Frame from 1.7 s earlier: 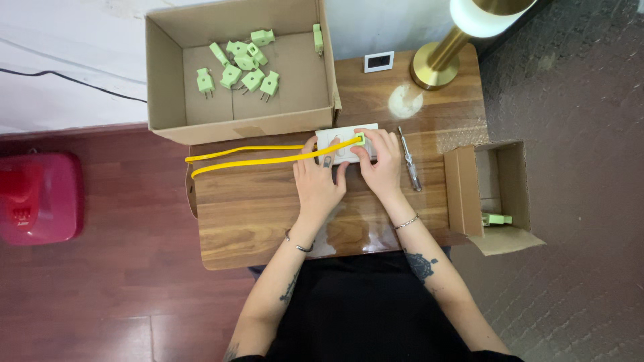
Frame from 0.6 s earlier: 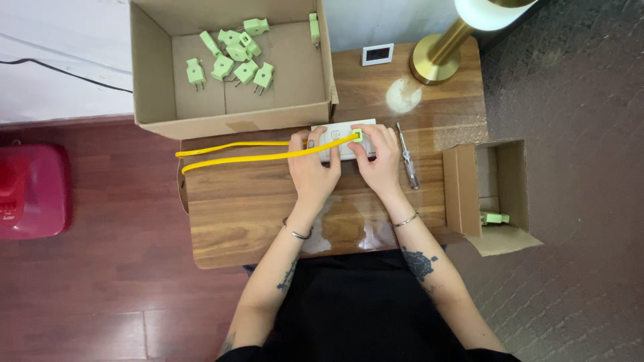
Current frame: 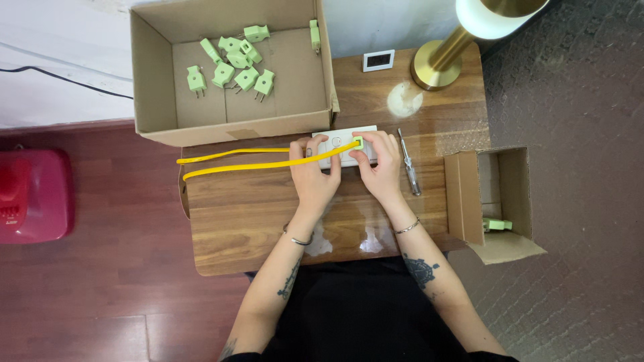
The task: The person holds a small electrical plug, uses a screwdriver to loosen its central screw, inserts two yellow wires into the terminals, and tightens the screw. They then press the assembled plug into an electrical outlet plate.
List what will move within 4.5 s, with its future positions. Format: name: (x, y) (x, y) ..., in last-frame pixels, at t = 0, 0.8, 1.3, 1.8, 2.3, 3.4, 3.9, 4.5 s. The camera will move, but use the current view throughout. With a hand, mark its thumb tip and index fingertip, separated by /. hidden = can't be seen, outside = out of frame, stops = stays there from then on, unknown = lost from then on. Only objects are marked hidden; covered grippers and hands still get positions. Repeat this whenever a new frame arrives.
left hand: (335, 156)/(326, 139) (334, 155)/(329, 141) (331, 156)/(328, 141) (348, 160)/(331, 142) (354, 168)/(335, 139) stops

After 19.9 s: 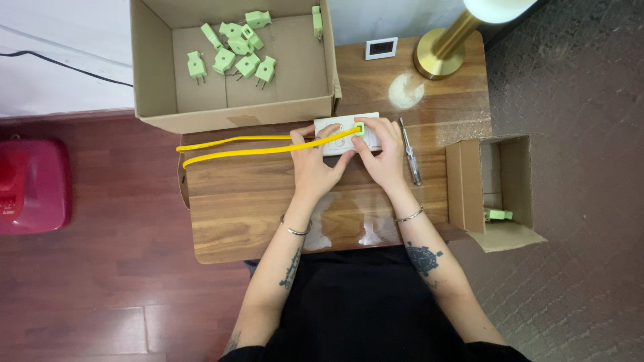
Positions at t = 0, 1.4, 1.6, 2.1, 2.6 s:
left hand: (354, 154)/(339, 126) (354, 155)/(338, 126) (354, 154)/(338, 126) (354, 156)/(338, 126) (293, 281)/(290, 287)

